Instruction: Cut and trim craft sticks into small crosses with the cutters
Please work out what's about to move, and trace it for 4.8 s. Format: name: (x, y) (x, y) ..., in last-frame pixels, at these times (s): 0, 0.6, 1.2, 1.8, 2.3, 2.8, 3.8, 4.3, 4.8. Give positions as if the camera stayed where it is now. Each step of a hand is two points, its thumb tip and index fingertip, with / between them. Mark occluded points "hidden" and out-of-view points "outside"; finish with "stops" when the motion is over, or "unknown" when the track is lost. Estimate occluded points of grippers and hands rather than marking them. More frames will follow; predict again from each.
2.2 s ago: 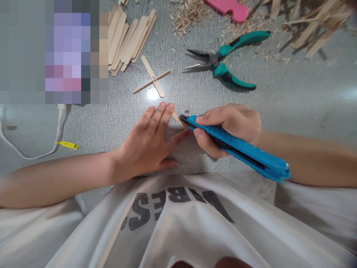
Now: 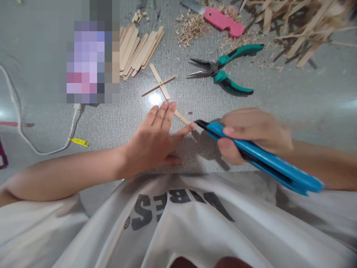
blue utility knife: (258, 156) (234, 137) (235, 138) (243, 128) hidden hidden (231, 144) (231, 139) hidden
right hand: (214, 136)/(215, 140) (196, 125)/(198, 124) (195, 126)/(206, 128) (196, 118)/(206, 126) unknown

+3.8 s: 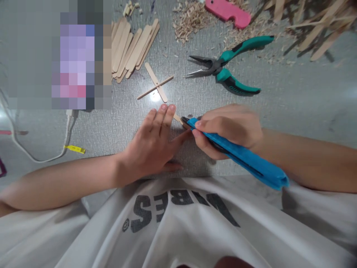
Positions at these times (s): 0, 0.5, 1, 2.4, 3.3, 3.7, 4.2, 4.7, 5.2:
blue utility knife: (234, 152) (235, 148) hidden (225, 158) (241, 142) (240, 139) (250, 140) (235, 144) (231, 149)
wooden craft stick: (178, 118) (177, 118) (178, 119) (178, 119) (173, 119) (181, 126) (181, 119) (179, 116) (179, 116)
left hand: (176, 165)/(194, 122) (175, 165)/(191, 123) (176, 165)/(198, 121) (177, 165)/(190, 125) (182, 162)/(183, 131) (182, 156)/(178, 141) (170, 153)/(189, 124) (174, 157)/(194, 122) (176, 156)/(188, 125)

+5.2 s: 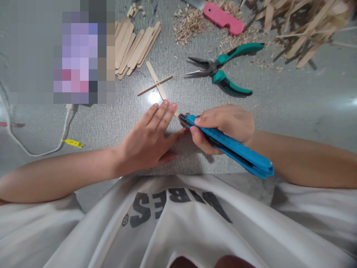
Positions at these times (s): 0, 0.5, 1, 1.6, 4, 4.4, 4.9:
blue utility knife: (225, 144) (222, 147) (240, 153) (228, 145) hidden (227, 147) (235, 148)
left hand: (173, 154)/(186, 124) (177, 162)/(184, 125) (177, 162)/(192, 120) (176, 159)/(188, 123) (179, 157)/(188, 125) (179, 156)/(189, 126) (177, 159)/(187, 126)
right hand: (191, 129)/(193, 135) (184, 130)/(186, 131) (198, 133)/(195, 129) (191, 129)/(187, 122) unknown

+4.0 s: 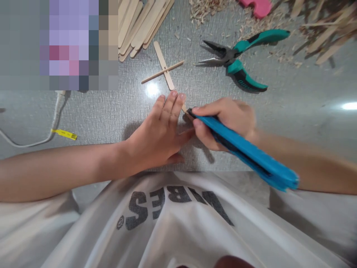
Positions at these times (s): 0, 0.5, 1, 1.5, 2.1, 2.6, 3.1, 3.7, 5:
blue utility knife: hidden (239, 146) (248, 148) (257, 149) (236, 146) (230, 149) (227, 136) (223, 121) (204, 98)
wooden craft stick: (185, 111) (186, 110) (185, 111) (187, 112) (185, 110) (186, 110) (187, 112) (177, 133) (153, 102)
left hand: (180, 153)/(193, 119) (181, 153)/(194, 121) (178, 155)/(192, 121) (181, 152)/(198, 118) (180, 151)/(194, 122) (178, 153)/(192, 119) (181, 152)/(195, 124) (174, 126)/(175, 123) (192, 107)/(164, 108)

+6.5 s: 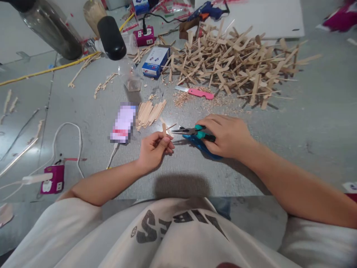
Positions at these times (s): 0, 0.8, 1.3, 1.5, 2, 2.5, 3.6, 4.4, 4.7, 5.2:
green-handled needle-nose pliers: (198, 132) (197, 136) (197, 137) (198, 138) (196, 141) (198, 140) (198, 141) (201, 140) (203, 144) (203, 148)
wooden craft stick: (165, 136) (169, 136) (170, 136) (170, 136) (170, 138) (170, 137) (170, 141) (172, 145) stops
left hand: (171, 136)/(170, 141) (176, 138)/(174, 143) (177, 138)/(175, 144) (176, 139)/(175, 145) (176, 140)/(175, 145) (175, 139)/(174, 146) (177, 141)/(171, 149) (180, 147)/(173, 155) stops
right hand: (200, 135)/(194, 127) (199, 141)/(192, 133) (199, 142)/(193, 135) (199, 142)/(193, 136) (196, 144)/(191, 142) (201, 145)/(194, 140) (202, 142)/(195, 138) (202, 140)/(196, 136) (203, 148)/(198, 150) (198, 154)/(210, 158)

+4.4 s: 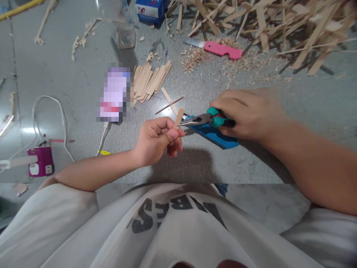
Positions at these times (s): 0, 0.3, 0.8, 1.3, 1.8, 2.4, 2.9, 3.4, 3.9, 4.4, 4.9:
blue utility knife: (210, 132) (210, 132) (210, 132) (210, 132) (210, 132) (210, 132) (210, 132) (208, 129) (235, 96) (246, 95) (246, 95)
green-handled needle-nose pliers: (212, 118) (216, 123) (217, 128) (209, 117) (205, 128) (218, 103) (217, 100) (231, 91) (230, 86) (210, 120) (210, 122)
wooden craft stick: (176, 124) (179, 124) (179, 126) (172, 119) (166, 120) (156, 108) (173, 121) (179, 116) (166, 106) (170, 111) (174, 113)
left hand: (188, 126)/(177, 138) (191, 127)/(175, 137) (190, 129)/(176, 139) (185, 121)/(173, 131) (178, 119)/(170, 130) (167, 102)/(163, 116) (184, 118)/(171, 131) (191, 118)/(180, 129) (179, 103)/(170, 118) (179, 113)/(174, 122) (178, 115)/(176, 124)
right hand: (213, 119)/(205, 114) (215, 128)/(207, 131) (209, 136)/(223, 141) (214, 118)/(209, 111) (205, 134)/(200, 127) (213, 115)/(213, 102) (220, 111)/(216, 96) (220, 105)/(223, 93) (220, 97)/(230, 86) (203, 126)/(204, 123) (202, 129)/(203, 127)

